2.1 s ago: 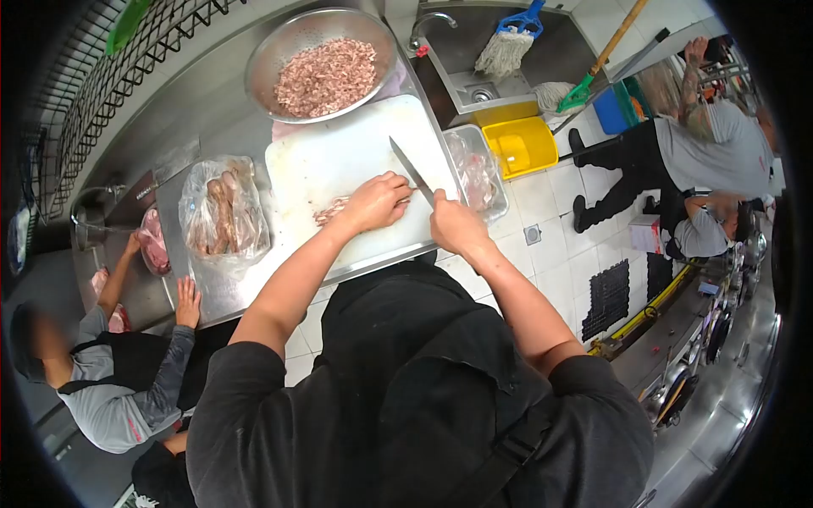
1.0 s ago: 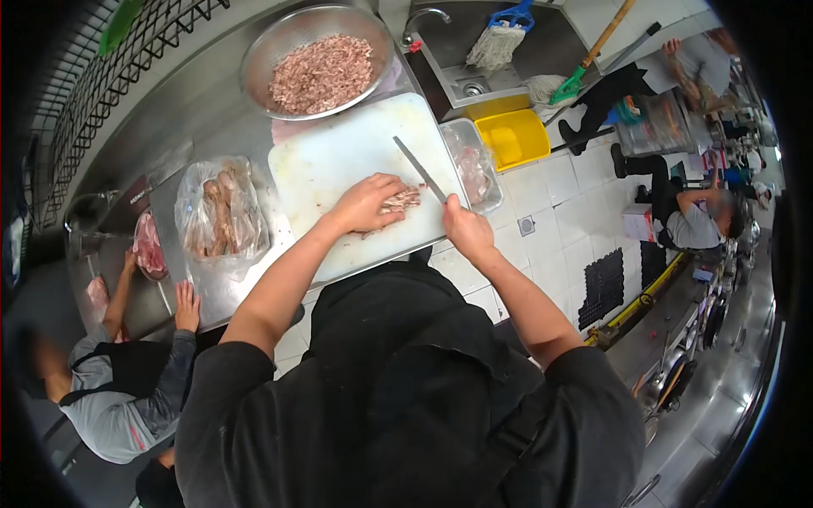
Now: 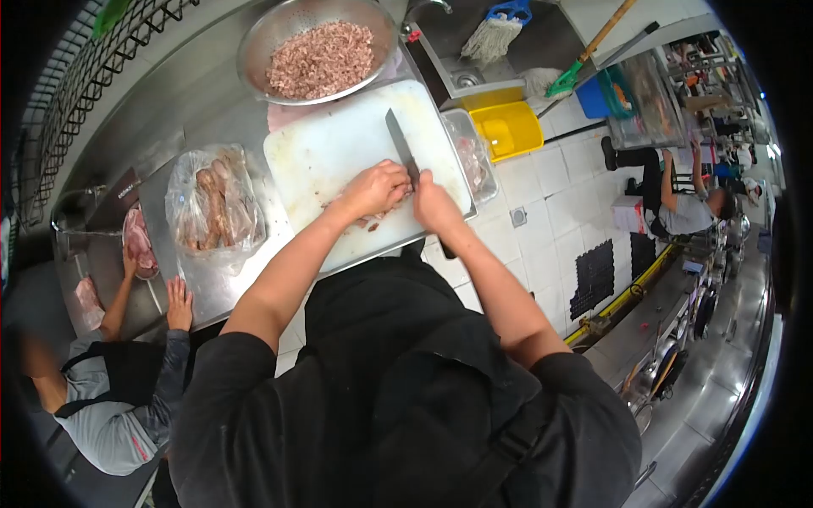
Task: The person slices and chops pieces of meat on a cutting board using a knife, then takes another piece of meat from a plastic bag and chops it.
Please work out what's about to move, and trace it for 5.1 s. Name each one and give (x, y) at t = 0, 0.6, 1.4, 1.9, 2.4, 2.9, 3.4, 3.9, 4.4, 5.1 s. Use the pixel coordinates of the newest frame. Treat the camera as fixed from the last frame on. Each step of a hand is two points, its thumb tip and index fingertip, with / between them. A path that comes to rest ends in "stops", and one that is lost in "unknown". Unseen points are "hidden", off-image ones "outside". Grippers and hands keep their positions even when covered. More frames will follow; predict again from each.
large cleaver knife: (409, 161) (407, 176) (397, 164) (392, 167) (388, 184) (382, 193) (373, 183) (378, 191) (382, 186) (367, 176)
pile of sliced and chopped meat: (375, 207) (384, 203) (373, 208) (373, 206) (385, 194) (386, 192) (382, 187) (377, 192) (374, 191) (385, 185)
left hand: (401, 187)/(405, 181) (392, 187)/(395, 179) (384, 181)/(386, 177) (379, 189)/(382, 183) (374, 186)/(376, 179) (368, 190)/(370, 184) (363, 192)/(366, 187) (349, 178)/(351, 174) (353, 174)/(355, 166) (361, 196)/(362, 189)
right hand: (422, 189)/(424, 182) (424, 208)/(428, 190) (405, 190)/(412, 177) (401, 194)/(406, 182) (399, 214)/(407, 202) (400, 231)/(403, 219) (389, 225)/(394, 212) (399, 228)/(403, 206) (400, 225)/(405, 210) (381, 204)/(387, 195)

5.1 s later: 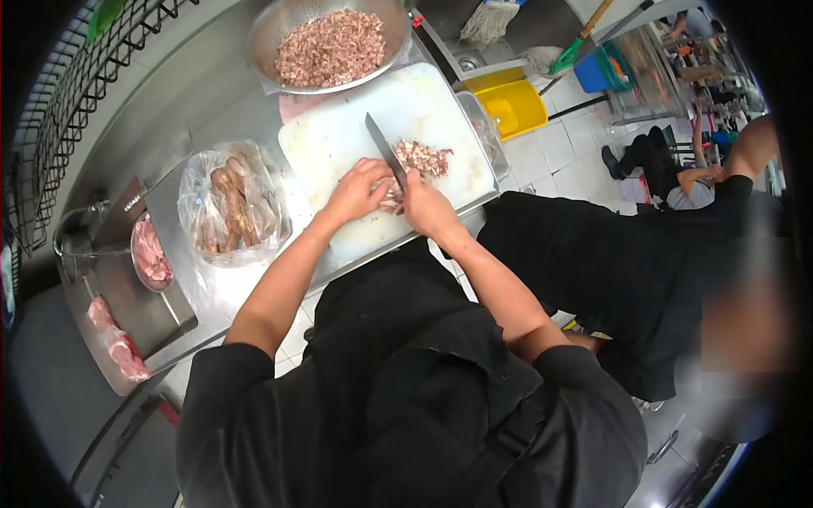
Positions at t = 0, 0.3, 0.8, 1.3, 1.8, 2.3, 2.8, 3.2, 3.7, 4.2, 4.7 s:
large cleaver knife: (393, 161) (401, 183) (397, 171) (383, 164) (385, 163) (386, 166) (391, 189) (383, 167) (385, 165) (392, 181) (381, 159)
left hand: (388, 181)/(389, 174) (388, 191)/(388, 183) (381, 183)/(381, 177) (376, 182)/(375, 173) (384, 192)/(380, 183) (377, 188)/(375, 167) (376, 194)/(378, 178) (373, 191)/(375, 179) (373, 190)/(374, 181) (382, 199)/(383, 187) (378, 198)/(379, 187)
right hand: (409, 188)/(414, 179) (428, 221)/(428, 207) (420, 205)/(424, 194) (405, 194)/(406, 183) (399, 188)/(402, 171) (406, 194)/(413, 184) (415, 236)/(418, 220) (399, 194)/(405, 187) (397, 191)/(407, 184) (412, 219)/(416, 207) (391, 194)/(400, 185)

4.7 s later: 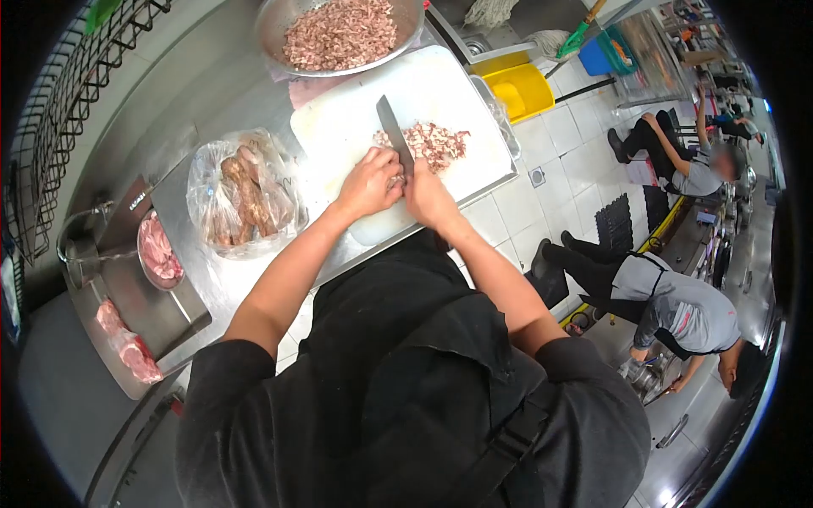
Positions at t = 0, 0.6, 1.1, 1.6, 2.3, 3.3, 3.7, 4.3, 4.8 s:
large cleaver knife: (399, 142) (394, 171) (391, 167) (378, 166) (374, 177) (365, 167) (362, 157) (374, 165) (373, 159)
pile of sliced and chopped meat: (428, 149) (421, 152) (421, 151) (417, 155) (413, 157) (411, 158) (418, 158) (437, 162) (429, 155)
left hand: (397, 182)/(398, 171) (382, 180)/(384, 170) (383, 190)/(385, 179) (375, 189)/(378, 177) (365, 194)/(370, 184) (364, 199)/(367, 191) (363, 197)/(365, 189) (382, 190)/(383, 186) (381, 188)/(386, 177)
right hand: (410, 178)/(418, 169) (419, 211)/(421, 199) (416, 200)/(419, 187) (402, 203)/(403, 191) (396, 203)/(398, 190) (390, 206)/(391, 189) (374, 194)/(375, 185) (398, 205)/(400, 185) (392, 197)/(389, 190)

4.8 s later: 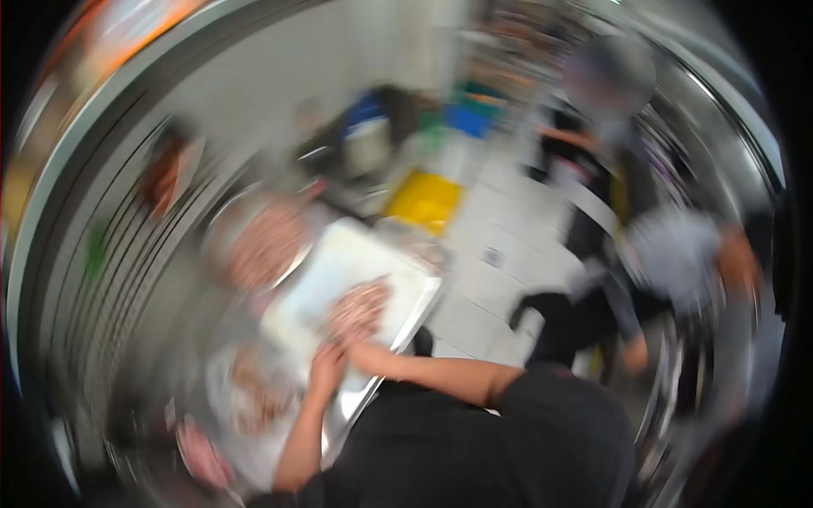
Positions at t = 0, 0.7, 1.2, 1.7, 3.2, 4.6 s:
large cleaver knife: (326, 334) (323, 329) (314, 339) (322, 315) (361, 272) (395, 264)
left hand: (344, 351)/(344, 342) (339, 356)/(338, 355) (331, 359)/(331, 355) (330, 351)/(331, 345) (344, 328)/(323, 332) (394, 298)/(351, 293)
right hand: (357, 353)/(353, 350) (338, 345)/(335, 337) (336, 348)/(337, 342) (345, 330)/(348, 321) (385, 274)/(382, 268) (422, 244)/(416, 235)

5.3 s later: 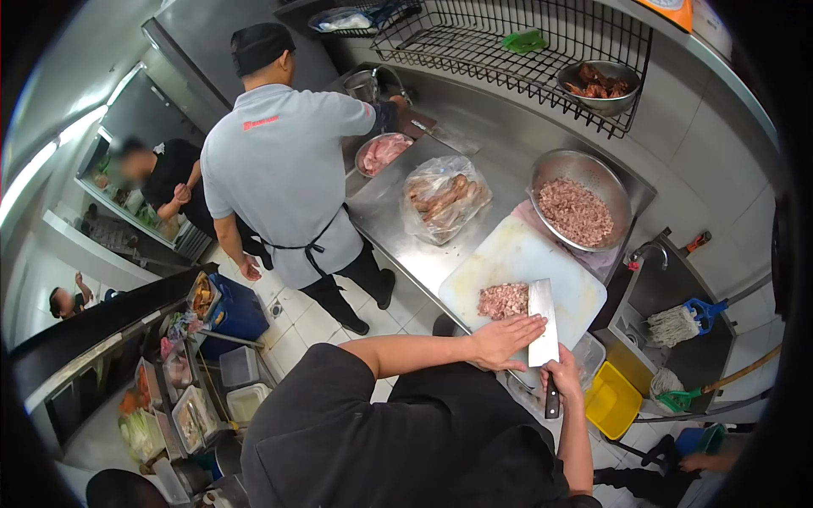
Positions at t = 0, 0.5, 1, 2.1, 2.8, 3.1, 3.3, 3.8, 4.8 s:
large cleaver knife: (544, 331) (546, 339) (550, 364) (524, 331) (570, 332) (538, 314) (542, 329) (543, 352) (544, 307)
pile of sliced and chopped meat: (504, 302) (504, 304) (513, 309) (502, 302) (499, 301) (499, 301) (499, 303) (520, 320) (575, 210)
left hand: (521, 368)/(541, 324) (522, 372)/(546, 333) (510, 342)/(519, 290) (548, 301)/(556, 286) (582, 200)/(585, 194) (512, 261)/(507, 244) (494, 319)/(495, 269) (538, 331)/(535, 298) (586, 187)/(579, 179)
right hand: (544, 362)/(541, 345) (547, 368)/(544, 352) (548, 380)/(548, 382) (508, 336)/(507, 345) (571, 360)/(575, 352) (543, 348)/(547, 332) (547, 357)/(549, 346) (537, 373)/(534, 374) (535, 327)/(536, 337)

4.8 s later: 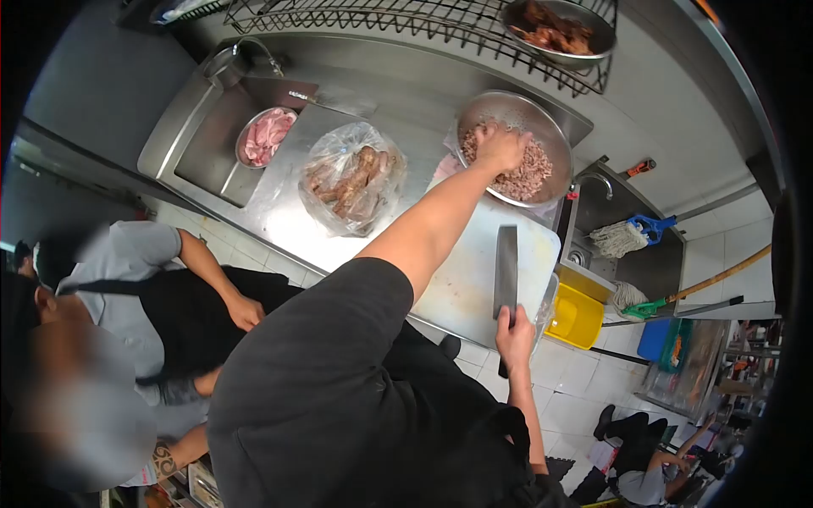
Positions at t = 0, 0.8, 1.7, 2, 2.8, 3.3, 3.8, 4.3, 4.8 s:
large cleaver knife: (506, 281) (496, 283) (487, 272) (486, 271) (501, 276) (487, 290) (497, 269) (468, 292) (463, 274)
thick brown piece of meat: hidden hidden (377, 170) (371, 173) (430, 248) (424, 248) (440, 257) (424, 260) (386, 239)
slender brown piece of meat: hidden hidden hidden (382, 176) (451, 245) (442, 263) (462, 253) (454, 246) (443, 229)
left hand: (522, 135)/(511, 125) (462, 126)/(460, 119) (375, 177)/(359, 159) (365, 189)/(360, 166) (434, 236)/(430, 225) (427, 239)/(426, 229) (446, 248)/(443, 240) (429, 252)/(429, 243) (393, 227)/(390, 221)
right hand: (503, 306)/(505, 314) (492, 310)/(497, 316) (488, 298)/(496, 299) (489, 298)/(498, 300) (502, 298)/(508, 299) (492, 313)/(499, 314) (501, 293)/(507, 293) (477, 310)/(485, 312) (474, 303)/(481, 300)

